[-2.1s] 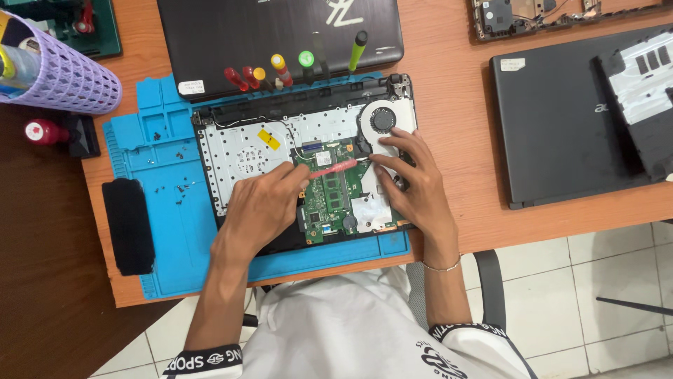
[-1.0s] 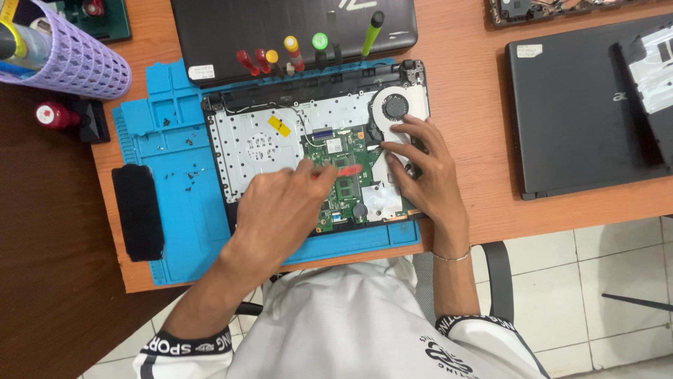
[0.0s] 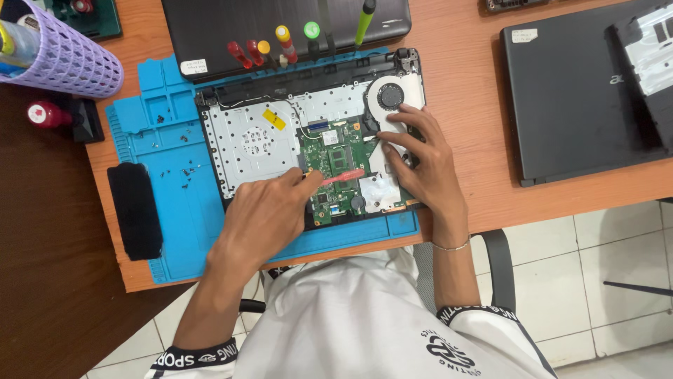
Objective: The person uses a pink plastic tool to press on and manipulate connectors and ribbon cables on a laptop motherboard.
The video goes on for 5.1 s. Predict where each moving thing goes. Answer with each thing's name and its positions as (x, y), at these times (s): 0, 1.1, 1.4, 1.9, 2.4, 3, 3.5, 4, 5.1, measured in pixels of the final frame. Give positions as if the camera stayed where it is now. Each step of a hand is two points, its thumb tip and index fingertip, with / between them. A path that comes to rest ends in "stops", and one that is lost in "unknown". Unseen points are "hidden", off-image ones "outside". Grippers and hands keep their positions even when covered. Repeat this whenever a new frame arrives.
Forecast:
pink toothbrush: (338, 179) (323, 196) (319, 198) (325, 184) (329, 180) (332, 177) (321, 182) (319, 195) (327, 167)
left hand: (293, 196)/(309, 181) (295, 203)/(290, 202) (293, 206)/(289, 201) (299, 195)/(293, 194) (301, 193)/(297, 189) (305, 190)/(303, 184) (295, 194)/(290, 193) (292, 203)/(291, 200) (299, 177)/(297, 173)

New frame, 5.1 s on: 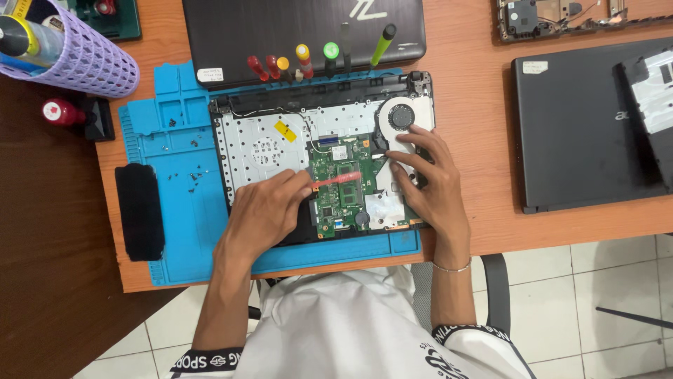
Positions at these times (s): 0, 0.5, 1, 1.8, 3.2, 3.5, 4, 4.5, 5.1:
pink toothbrush: (334, 181) (327, 166) (315, 170) (311, 190) (316, 223) (312, 225) (316, 224) (315, 229) (323, 235)
left hand: (306, 190)/(304, 185) (302, 178)/(296, 178) (290, 182)/(285, 185) (286, 202)/(283, 202) (290, 231)/(284, 233) (285, 234)/(284, 231) (290, 234)/(289, 230) (290, 238)/(289, 233) (296, 243)/(293, 242)
right hand: (393, 165)/(389, 153) (393, 166)/(389, 154) (392, 164)/(388, 154) (392, 165)/(388, 153) (391, 165)/(387, 153) (390, 165)/(384, 153) (363, 199)/(356, 184) stops

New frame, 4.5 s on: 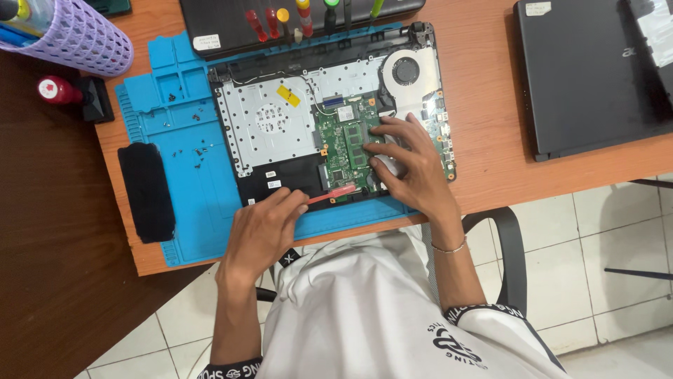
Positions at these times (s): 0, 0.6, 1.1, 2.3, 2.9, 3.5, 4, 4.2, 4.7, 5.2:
pink toothbrush: (328, 196) (336, 202) (337, 204) (345, 203) (349, 205) (355, 204) (356, 202) (367, 201) (370, 202) (364, 204)
left hand: (303, 207)/(301, 202) (309, 211)/(306, 211) (310, 214)/(309, 211) (319, 214)/(319, 210) (318, 219)/(320, 214) (325, 218)/(328, 209) (324, 218)/(328, 209) (334, 218)/(342, 207) (342, 217)/(342, 209) (332, 223)/(335, 213)
right hand: (373, 161)/(367, 149) (373, 161)/(368, 147) (373, 161)/(368, 147) (400, 151)/(389, 141) (400, 152)/(391, 141) (421, 147)/(407, 138) (427, 148)/(416, 138) (435, 144)/(425, 132) (442, 140)/(434, 125) (443, 139)/(434, 126)

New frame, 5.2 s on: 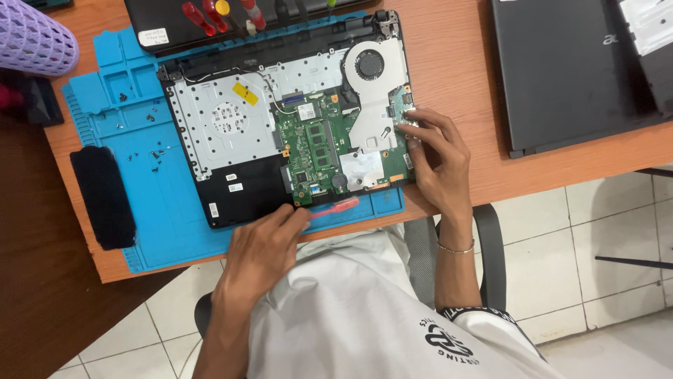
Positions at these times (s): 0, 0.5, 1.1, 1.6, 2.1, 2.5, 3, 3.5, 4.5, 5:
pink toothbrush: (332, 210) (352, 210) (364, 197) (359, 198) (374, 193) (376, 187) (379, 176) (366, 155) (354, 196) (338, 189)
left hand: (299, 230)/(302, 220) (318, 224)/(322, 216) (332, 211)/(333, 205) (330, 211)/(329, 207) (340, 203)/(345, 198) (341, 198)/(345, 195) (347, 187)/(346, 185) (335, 171)/(339, 163) (316, 207)/(329, 196) (306, 205)/(314, 195)
right hand: (412, 139)/(401, 126) (420, 140)/(407, 123) (423, 143)/(415, 124) (424, 143)/(416, 125) (427, 143)/(418, 126) (429, 144)/(419, 126) (428, 145)/(418, 127) (420, 149)/(418, 127) (418, 147)/(417, 126) (390, 147)/(392, 122)

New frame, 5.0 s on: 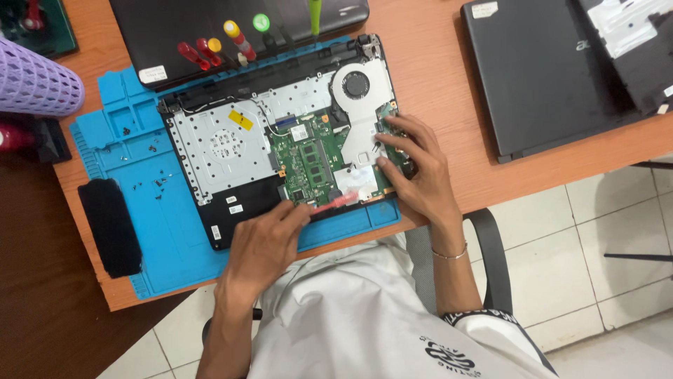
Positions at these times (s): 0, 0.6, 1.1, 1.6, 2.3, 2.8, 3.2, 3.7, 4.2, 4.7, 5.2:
pink toothbrush: (331, 205) (328, 173) (337, 185) (316, 186) (332, 194) (329, 175) (344, 176) (354, 195) (324, 216) (306, 222) (318, 219)
left hand: (301, 223)/(308, 213) (296, 194)/(301, 183) (306, 205)/(313, 191) (286, 208)/(292, 201) (304, 214)/(308, 204) (301, 197)/(307, 187) (312, 195)/(317, 183) (317, 212)/(328, 201) (290, 230)/(300, 219) (271, 243)/(280, 229) (281, 241)/(293, 224)

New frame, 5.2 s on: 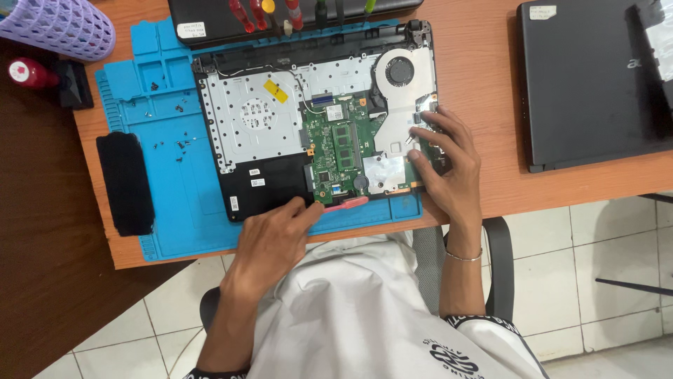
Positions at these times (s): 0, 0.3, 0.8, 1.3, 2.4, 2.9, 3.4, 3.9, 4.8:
pink toothbrush: (342, 206) (332, 208) (337, 208) (345, 209) (347, 211) (325, 219) (310, 217) (323, 211) (279, 208)
left hand: (301, 224)/(316, 207) (294, 224)/(304, 214) (297, 226)/(310, 209) (300, 229)/(316, 212) (309, 230)/(322, 213) (295, 232)/(299, 224) (279, 233)/(283, 224) (289, 229)/(297, 217) (256, 226)/(258, 219)
right hand: (410, 153)/(413, 132) (410, 153)/(413, 132) (410, 153)/(413, 132) (409, 154)/(411, 133) (409, 153)/(411, 132) (410, 154)/(411, 133) (409, 152)/(412, 131) (408, 153)/(411, 132) (362, 156)/(355, 139)

